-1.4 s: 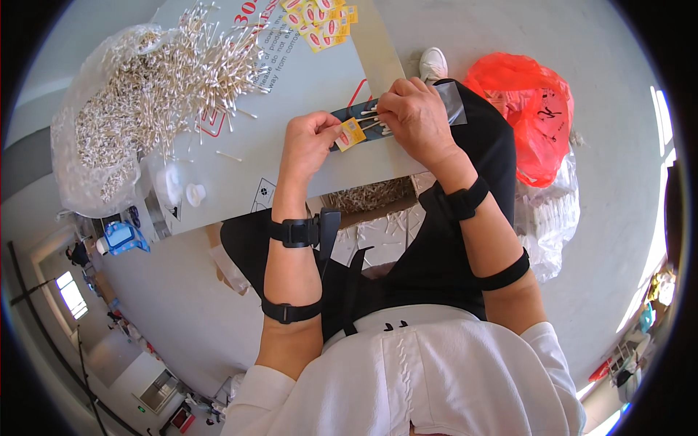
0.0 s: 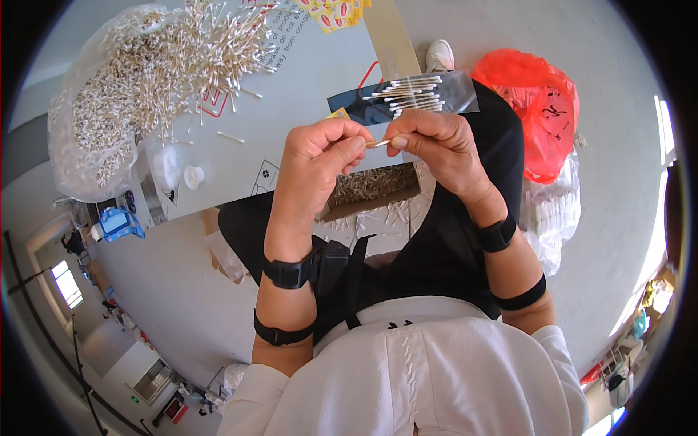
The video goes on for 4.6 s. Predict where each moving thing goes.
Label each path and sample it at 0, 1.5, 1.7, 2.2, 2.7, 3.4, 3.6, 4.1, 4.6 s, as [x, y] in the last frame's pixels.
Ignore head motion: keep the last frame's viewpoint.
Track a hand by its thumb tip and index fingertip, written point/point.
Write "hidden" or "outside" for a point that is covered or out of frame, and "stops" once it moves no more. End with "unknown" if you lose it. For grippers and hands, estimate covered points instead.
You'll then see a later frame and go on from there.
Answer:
small clear plastic bag: [442, 93] [440, 95] [427, 96] [439, 96] stops
single cotton swab: [378, 144] hidden [363, 109] [381, 106] hidden hidden hidden hidden hidden
left hand: [360, 140]/[369, 142] [307, 113]/[302, 118] [342, 115]/[338, 113] [352, 110]/[358, 106] [390, 96]/[392, 83] [375, 80]/[367, 54] [389, 84]/[376, 56] [434, 135]/[397, 79] [335, 129]/[320, 110]
right hand: [391, 139]/[386, 139] [467, 87]/[480, 78] [449, 85]/[455, 83] [435, 91]/[443, 95] [436, 89]/[442, 96] [441, 77]/[432, 85] [440, 77]/[431, 85] [437, 78]/[430, 86] [431, 87]/[436, 94]

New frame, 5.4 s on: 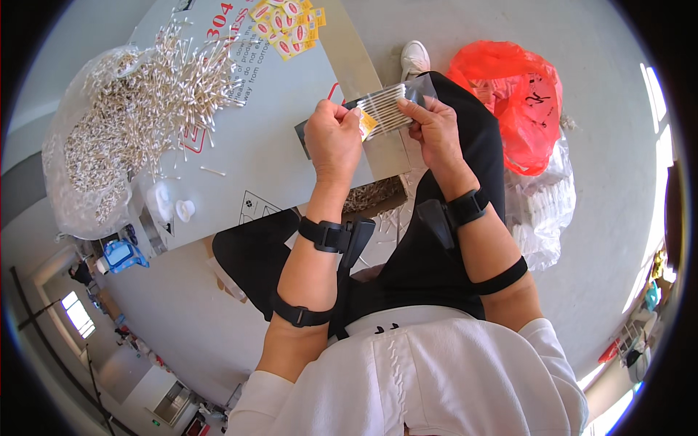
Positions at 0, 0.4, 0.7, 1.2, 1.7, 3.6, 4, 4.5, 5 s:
yellow paper label: [364, 123] [370, 121] [374, 117] [380, 113] stops
left hand: [357, 110]/[346, 120] [359, 113]/[352, 112] [353, 113]/[350, 106] [371, 114]/[344, 87] [396, 133]/[342, 96] [395, 142]/[346, 101] [393, 147]/[340, 110] [402, 139]/[347, 101] [259, 140]/[238, 133]
right hand: [398, 100]/[402, 105] [400, 97]/[403, 104] [405, 85]/[398, 94] [412, 78]/[404, 89] [400, 78]/[394, 89] [403, 88]/[399, 97] [413, 82]/[399, 97] [406, 83]/[397, 100] [408, 89]/[419, 75]

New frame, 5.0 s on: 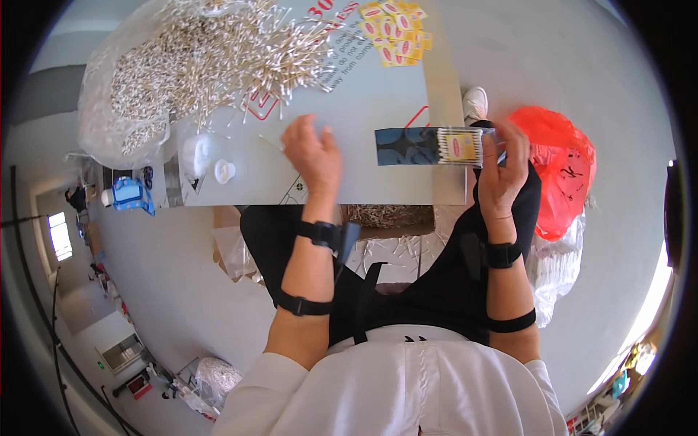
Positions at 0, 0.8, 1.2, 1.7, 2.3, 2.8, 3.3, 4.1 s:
single cotton swab: hidden hidden [351, 113] [355, 113] [378, 94] [366, 110] [347, 158] [348, 152]
single cotton swab: hidden hidden [352, 123] [353, 125] [353, 139] [330, 120] [328, 129] hidden
left hand: [329, 130]/[311, 115] [360, 160]/[357, 156] [298, 142]/[277, 137] [323, 125]/[309, 111] [339, 129]/[336, 126] [335, 155]/[333, 151] [295, 125]/[291, 106] [333, 113]/[323, 95]
right hand: [486, 134]/[498, 126] [337, 85]/[341, 77] [369, 138]/[372, 123] [369, 141]/[370, 117] [390, 107]/[394, 111] [388, 123]/[393, 122] [379, 157]/[380, 147] [359, 107]/[367, 93]

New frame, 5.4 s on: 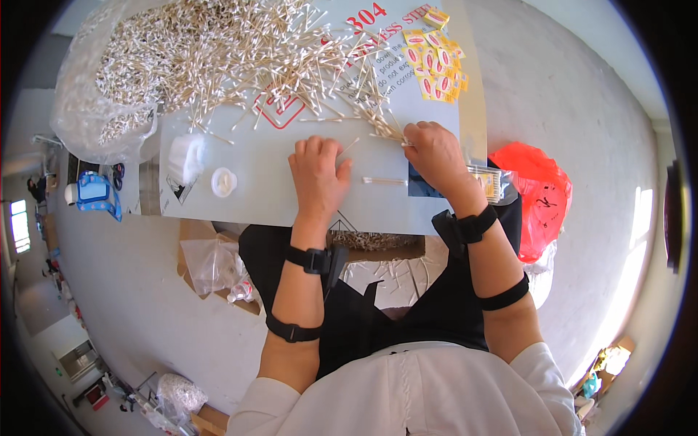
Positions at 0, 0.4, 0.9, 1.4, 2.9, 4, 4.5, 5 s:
bunch of cotton swabs: [382, 122] [378, 140] [365, 138] [381, 153] [392, 167] [400, 187] stops
left hand: [347, 160]/[338, 147] [377, 168]/[373, 130] [343, 142]/[327, 104] [361, 168]/[365, 155] [402, 190]/[389, 144] [397, 199]/[396, 164] stops
right hand: [412, 144]/[413, 144] [398, 151]/[402, 142] [395, 148]/[402, 144] [400, 157]/[408, 156] [427, 153]/[422, 145] [423, 159]/[428, 160] [411, 143]/[418, 142] [412, 153]/[416, 153]

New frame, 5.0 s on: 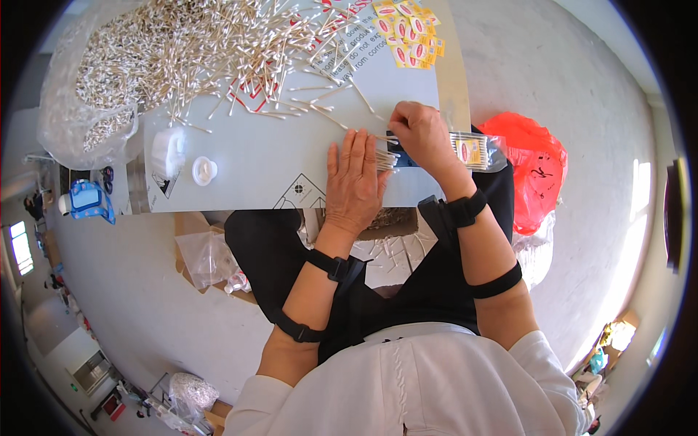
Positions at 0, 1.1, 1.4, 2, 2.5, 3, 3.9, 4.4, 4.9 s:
bunch of cotton swabs: [382, 160] [386, 144] [377, 147] [379, 152] [376, 153] [374, 153] stops
left hand: [385, 172]/[371, 135] [396, 157]/[379, 116] [364, 139]/[350, 111] [374, 147]/[376, 140] [356, 133]/[365, 124] [360, 155]/[363, 126] [353, 141]/[355, 140] [354, 146]/[356, 141] [348, 148]/[350, 143]
right hand: [393, 124]/[397, 124] [424, 126]/[416, 110] [410, 111]/[398, 97] [416, 112]/[403, 101] [401, 130]/[401, 123] [392, 151]/[395, 147] [389, 141]/[392, 137] [390, 140]/[392, 138] [396, 133]/[396, 131]

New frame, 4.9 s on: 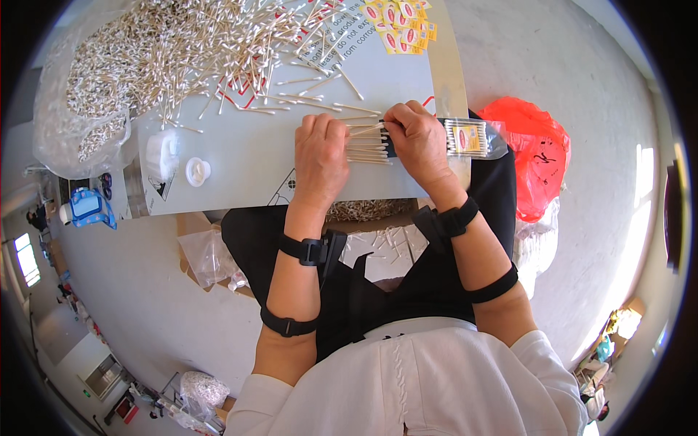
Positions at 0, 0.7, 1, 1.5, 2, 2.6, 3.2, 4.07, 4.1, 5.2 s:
bunch of cotton swabs: [365, 143] [370, 145] [372, 157] [371, 155] [375, 154] [372, 149] [374, 148] [372, 147] [372, 147] [380, 140]
left hand: [342, 139]/[344, 134] [371, 164]/[362, 132] [383, 176]/[360, 128] [354, 131]/[353, 109] [347, 133]/[337, 104] [307, 113]/[309, 107] [367, 165]/[351, 125] [364, 135]/[327, 93] [354, 128]/[320, 90] [383, 160]/[365, 110]
right hand: [391, 122]/[392, 119] [391, 122]/[388, 116] [401, 127]/[398, 111] [402, 128]/[398, 108] [403, 124]/[395, 104] [409, 114]/[397, 97] [411, 113]/[398, 98] [411, 116]/[400, 97] [410, 116]/[400, 96] [422, 114]/[407, 96]

